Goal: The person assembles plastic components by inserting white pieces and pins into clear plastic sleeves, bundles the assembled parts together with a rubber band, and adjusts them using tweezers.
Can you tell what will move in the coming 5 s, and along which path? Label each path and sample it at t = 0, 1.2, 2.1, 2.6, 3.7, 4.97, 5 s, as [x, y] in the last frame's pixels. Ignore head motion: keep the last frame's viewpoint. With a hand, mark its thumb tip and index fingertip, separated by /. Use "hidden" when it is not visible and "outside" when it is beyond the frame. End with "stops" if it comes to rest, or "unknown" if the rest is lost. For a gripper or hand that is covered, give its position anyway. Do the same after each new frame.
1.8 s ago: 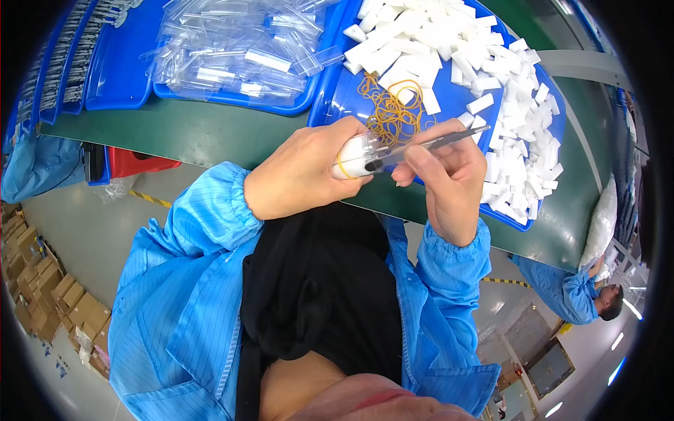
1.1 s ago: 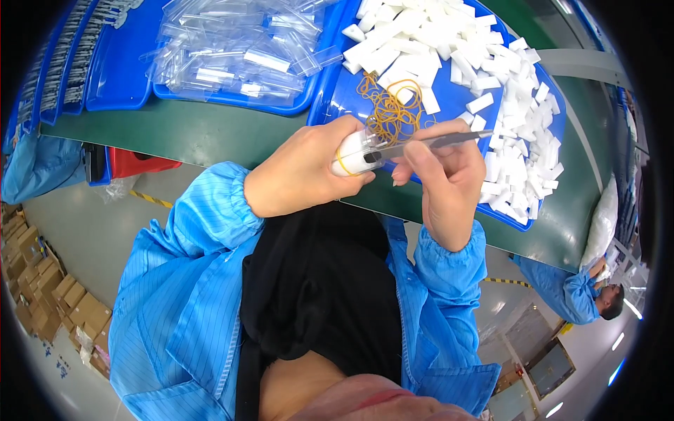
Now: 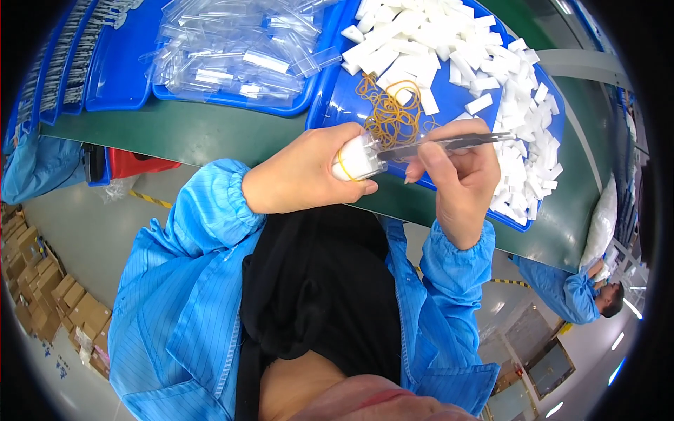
rubber-banded bundle of sleeved white pieces: [358, 158] [365, 160] [337, 169] [378, 122] [364, 143] [507, 13] [508, 14]
metal tweezers: [442, 145] hidden [428, 140] stops
left hand: [372, 192]/[371, 155] [350, 194]/[363, 118] [363, 166]/[380, 124] [376, 182]/[356, 62] [334, 144]/[347, 114] [171, 71]/[172, 53] [157, 67]/[158, 51]
right hand: [426, 144]/[439, 130] [370, 194]/[385, 120] [387, 170]/[365, 124] [420, 117]/[367, 94] [394, 155]/[407, 127] [511, 6]/outside [509, 8]/[517, 3]

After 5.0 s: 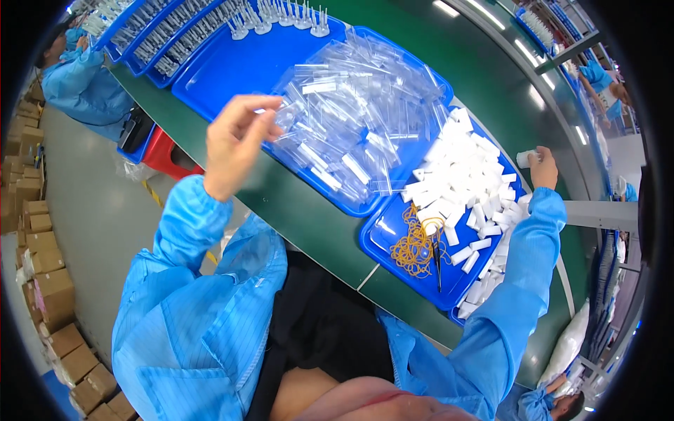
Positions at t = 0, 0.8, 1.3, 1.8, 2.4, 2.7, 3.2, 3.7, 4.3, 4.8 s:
rubber-banded bundle of sleeved white pieces: [528, 159] [502, 124] stops
round plastic base with pins: hidden [247, 23] [302, 101] [404, 248] [393, 242] [385, 237] [379, 229] [407, 270] [402, 259] [393, 250]
white wedge piece: hidden hidden [482, 226] [449, 236] [417, 241] [408, 236] [398, 227] [427, 263] hidden hidden
white wedge piece: hidden hidden hidden hidden hidden hidden hidden [458, 240] [420, 254] [415, 246]
left hand: [272, 115]/[278, 102] [245, 25]/[252, 16] [288, 112]/[289, 92] [398, 256]/[399, 231] [389, 249]/[393, 229] [377, 245]/[381, 223] [369, 235]/[386, 224] [395, 272]/[417, 269] [392, 260]/[408, 251] [384, 255]/[404, 241]
right hand: [530, 152]/[539, 146] [431, 221]/[434, 210] [479, 226]/[497, 214] [473, 238]/[468, 220] [434, 244]/[433, 232] [441, 235]/[441, 225] [470, 240]/[470, 232] [472, 241]/[465, 225] [428, 253]/[434, 244] [453, 230]/[455, 217]

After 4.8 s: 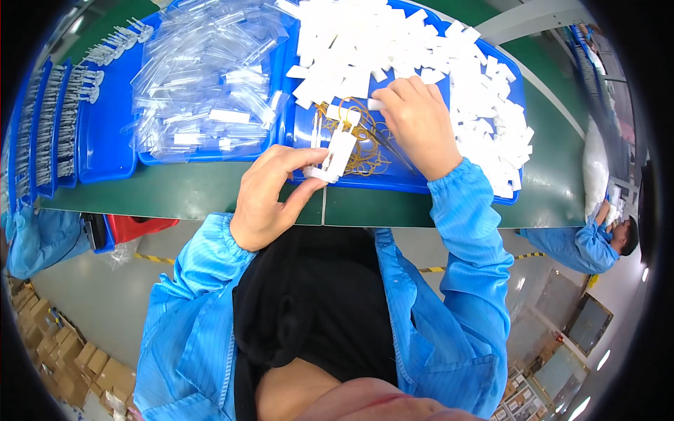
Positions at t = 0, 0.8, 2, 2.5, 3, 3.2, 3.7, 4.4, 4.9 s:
round plastic base with pins: [321, 172] [336, 178] [326, 172] [324, 170] [328, 173] [326, 173] [336, 183] [335, 183] [330, 181]
white wedge piece: [376, 104] [365, 125] [343, 151] hidden hidden hidden hidden hidden hidden
white wedge piece: [416, 121] [416, 121] [416, 121] [416, 121] [416, 121] [412, 127] [391, 103] [365, 119] [355, 128]
left hand: [319, 182]/[322, 156] [320, 189]/[341, 171] [313, 177]/[321, 159] [312, 191]/[333, 172] [305, 184]/[326, 170] [302, 181]/[323, 166] [310, 189]/[333, 183] [307, 189]/[330, 178] [305, 188]/[327, 175]
right hand: [391, 110]/[383, 95] [375, 111]/[374, 102] [353, 150]/[344, 130] [349, 151]/[351, 134] [374, 147]/[373, 130] [430, 134]/[416, 117] [407, 102]/[397, 78] [379, 119]/[371, 96] [366, 128]/[364, 107]

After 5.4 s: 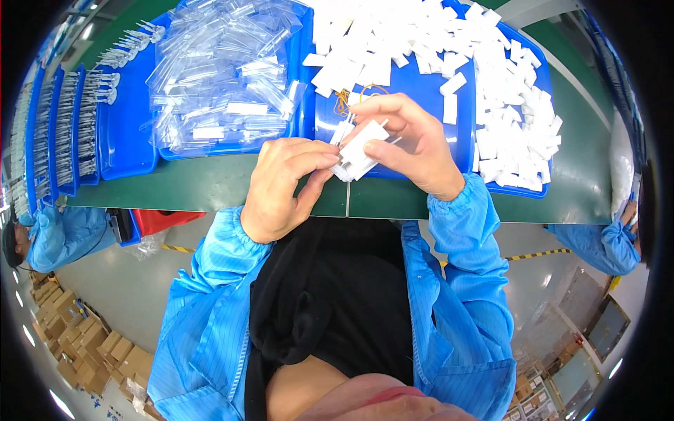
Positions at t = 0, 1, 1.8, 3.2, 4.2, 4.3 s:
round plastic base with pins: [344, 171] [331, 158] [343, 160] [339, 159] [268, 174] [267, 175]
white wedge piece: [451, 108] [451, 108] [436, 106] [345, 136] [247, 153] [247, 154]
left hand: [328, 168]/[335, 156] [316, 156]/[323, 136] [328, 174]/[347, 159] [323, 169]/[331, 149] [265, 180]/[256, 169] [264, 181]/[255, 170]
right hand: [371, 140]/[359, 111] [373, 146]/[363, 121] [432, 115]/[436, 96] [368, 126]/[359, 115] [285, 103]/[274, 76] [284, 102]/[274, 73]

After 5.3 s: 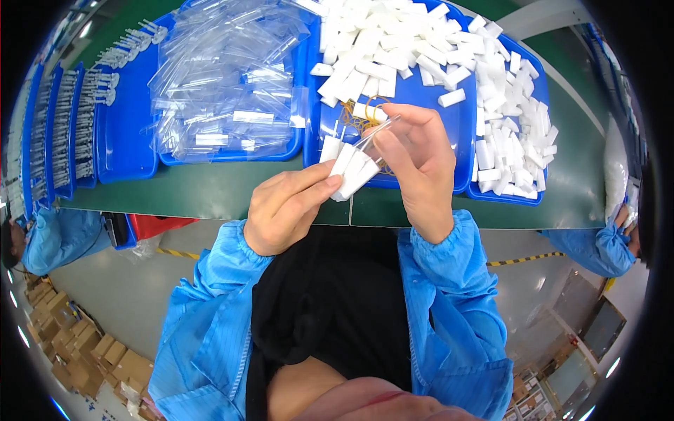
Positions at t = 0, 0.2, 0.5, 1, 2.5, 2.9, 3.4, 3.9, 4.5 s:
round plastic base with pins: [339, 193] [341, 191] [340, 197] [341, 191] [306, 208] [304, 206] [287, 193] [316, 210] [328, 208]
clear plastic sleeve: [374, 134] [379, 134] [369, 157] [363, 174] hidden hidden hidden hidden hidden
clear plastic sleeve: hidden hidden hidden hidden hidden hidden [290, 105] [338, 120] [355, 138]
left hand: [321, 188]/[338, 176] [325, 187]/[341, 175] [324, 195]/[342, 184] [323, 188]/[326, 181] [313, 215]/[272, 147] [313, 218]/[280, 173] [292, 198]/[268, 176] [316, 216]/[307, 186] [327, 214]/[326, 182]
right hand: [382, 134]/[391, 108] [384, 137]/[395, 109] [375, 155]/[381, 124] [352, 182]/[364, 156] [333, 188]/[323, 158] [324, 179]/[322, 152] [334, 119]/[301, 108] [349, 107]/[338, 76] [364, 136]/[355, 99]

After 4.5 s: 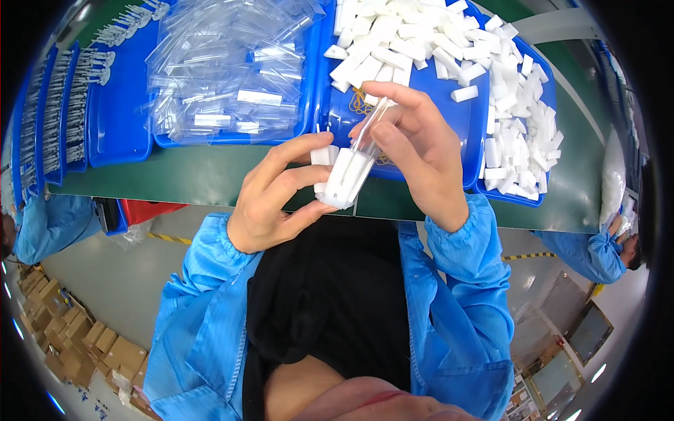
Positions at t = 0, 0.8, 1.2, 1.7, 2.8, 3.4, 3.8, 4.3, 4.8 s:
round plastic base with pins: [335, 198] [345, 194] [346, 198] [343, 193] [348, 196] [343, 191] [307, 204] [271, 169] [314, 185]
clear plastic sleeve: [371, 125] [382, 134] [381, 143] [375, 158] [368, 170] hidden hidden hidden hidden
clear plastic sleeve: hidden hidden hidden hidden hidden hidden hidden [291, 44] [325, 101]
left hand: [333, 203]/[335, 171] [335, 197]/[354, 175] [331, 199]/[356, 177] [339, 196]/[339, 171] [334, 202]/[342, 193] [332, 192]/[334, 180] [310, 212]/[300, 152] [273, 173]/[239, 120] [315, 188]/[301, 117]
right hand: [382, 124]/[372, 85] [384, 137]/[388, 99] [391, 138]/[397, 104] [389, 149]/[391, 115] [365, 173]/[364, 143] [357, 178]/[363, 146] [325, 185]/[314, 141] [302, 57]/[286, 24] [329, 117]/[326, 76]

